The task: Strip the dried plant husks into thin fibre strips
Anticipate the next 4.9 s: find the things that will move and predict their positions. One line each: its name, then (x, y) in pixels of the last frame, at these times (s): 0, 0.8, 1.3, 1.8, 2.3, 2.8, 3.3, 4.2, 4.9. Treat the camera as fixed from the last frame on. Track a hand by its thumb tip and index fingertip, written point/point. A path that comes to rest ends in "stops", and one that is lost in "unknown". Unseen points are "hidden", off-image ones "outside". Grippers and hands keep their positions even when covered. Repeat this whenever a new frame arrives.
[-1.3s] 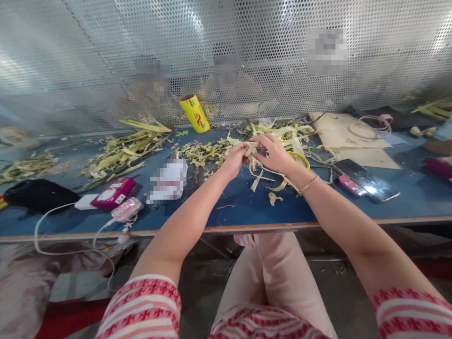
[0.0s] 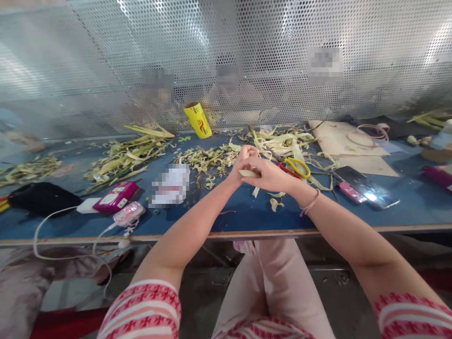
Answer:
pale dried husk strip: (248, 170) (243, 160) (242, 154) (243, 157) (244, 157) (242, 156) (243, 160) (242, 156) (236, 152)
left hand: (259, 152)/(255, 152) (231, 136)/(254, 147) (233, 136)/(262, 147) (233, 135)/(262, 150) (243, 138)/(269, 159) (237, 137)/(261, 155) (241, 140)/(262, 160) (236, 137)/(260, 152) (226, 136)/(251, 145)
right hand: (246, 177)/(240, 170) (257, 156)/(257, 154) (261, 162)/(268, 159) (260, 175)/(263, 177) (268, 149)/(267, 149) (262, 162)/(250, 155) (254, 159)/(254, 163) (267, 141)/(271, 152) (260, 151)/(255, 150)

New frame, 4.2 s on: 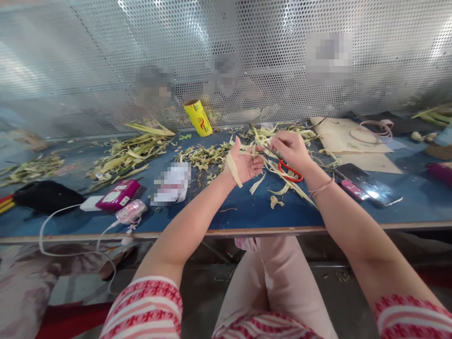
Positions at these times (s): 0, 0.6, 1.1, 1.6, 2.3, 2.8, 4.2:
pale dried husk strip: (243, 153) (237, 150) (236, 161) (247, 161) (248, 150) (251, 150) (257, 155)
left hand: (236, 134)/(261, 149) (226, 133)/(251, 142) (235, 132)/(246, 144) (239, 137)/(247, 146) (245, 134)/(245, 146) (250, 142)/(245, 148) (259, 148)/(257, 156)
right hand: (268, 138)/(272, 150) (261, 148)/(256, 147) (259, 150)/(255, 140) (252, 168)/(242, 170) (265, 154)/(261, 154) (259, 156)/(253, 155) (260, 144)/(257, 146)

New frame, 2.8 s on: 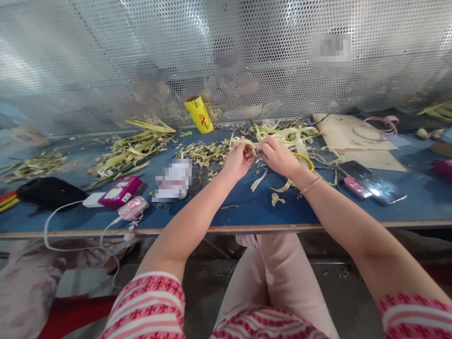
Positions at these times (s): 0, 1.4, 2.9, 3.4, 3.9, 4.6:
pale dried husk strip: (253, 147) (259, 152) stops
left hand: (251, 139)/(246, 145) (261, 145)/(259, 153) (266, 155)/(256, 155) (271, 164)/(264, 162) (266, 143)/(258, 157) (258, 153)/(252, 159)
right hand: (261, 153)/(255, 152) (261, 141)/(259, 143) (265, 149)/(274, 158) (265, 154)/(257, 151) (260, 151)/(256, 145) (271, 133)/(268, 134)

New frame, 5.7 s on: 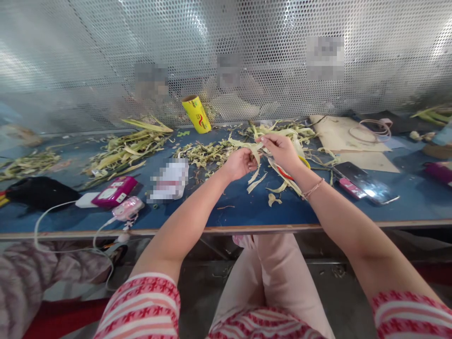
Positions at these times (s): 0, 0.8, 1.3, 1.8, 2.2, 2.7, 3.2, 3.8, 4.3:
pale dried husk strip: (256, 150) (260, 149) (260, 150) (260, 148) (253, 148) (253, 148) (262, 146) (264, 148) (268, 149)
left hand: (252, 150)/(255, 154) (257, 139)/(253, 155) unknown
right hand: (261, 138)/(254, 142) (269, 130)/(266, 141) (264, 137)/(257, 147) (264, 134)/(261, 139) (262, 133)/(260, 140) (263, 131)/(262, 140) (268, 128)/(267, 135) (275, 129)/(273, 132) (276, 125)/(275, 130)

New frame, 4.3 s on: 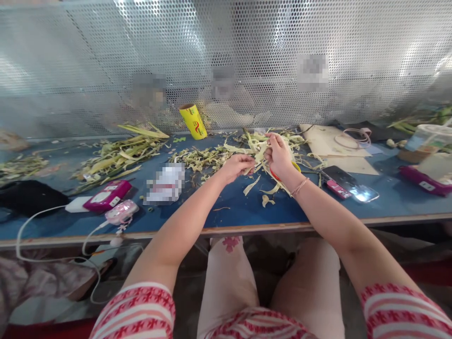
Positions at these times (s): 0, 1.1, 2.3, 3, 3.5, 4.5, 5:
pale dried husk strip: (261, 153) (257, 152) (257, 153) (258, 152) (255, 151) (250, 151) (248, 151)
left hand: (259, 164)/(254, 163) (252, 154)/(247, 156) (241, 163)/(249, 154) (255, 159)/(247, 164) (246, 152)/(247, 156) (244, 150)/(243, 153) (239, 146)/(240, 152)
right hand: (268, 132)/(267, 136) (264, 134)/(258, 140) (266, 132)/(259, 140) (270, 132)/(259, 133) (262, 136)/(255, 141) (250, 142)/(249, 148) (247, 144)/(245, 151)

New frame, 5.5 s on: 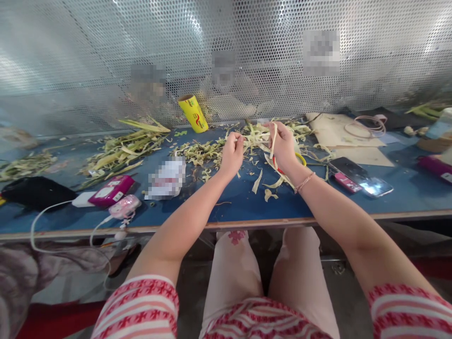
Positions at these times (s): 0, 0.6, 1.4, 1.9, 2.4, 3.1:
right hand: (269, 120)/(262, 128) (277, 118)/(268, 125) (283, 115)/(279, 124) (271, 121)/(267, 132) (258, 128)/(254, 141) (255, 140)/(255, 144)

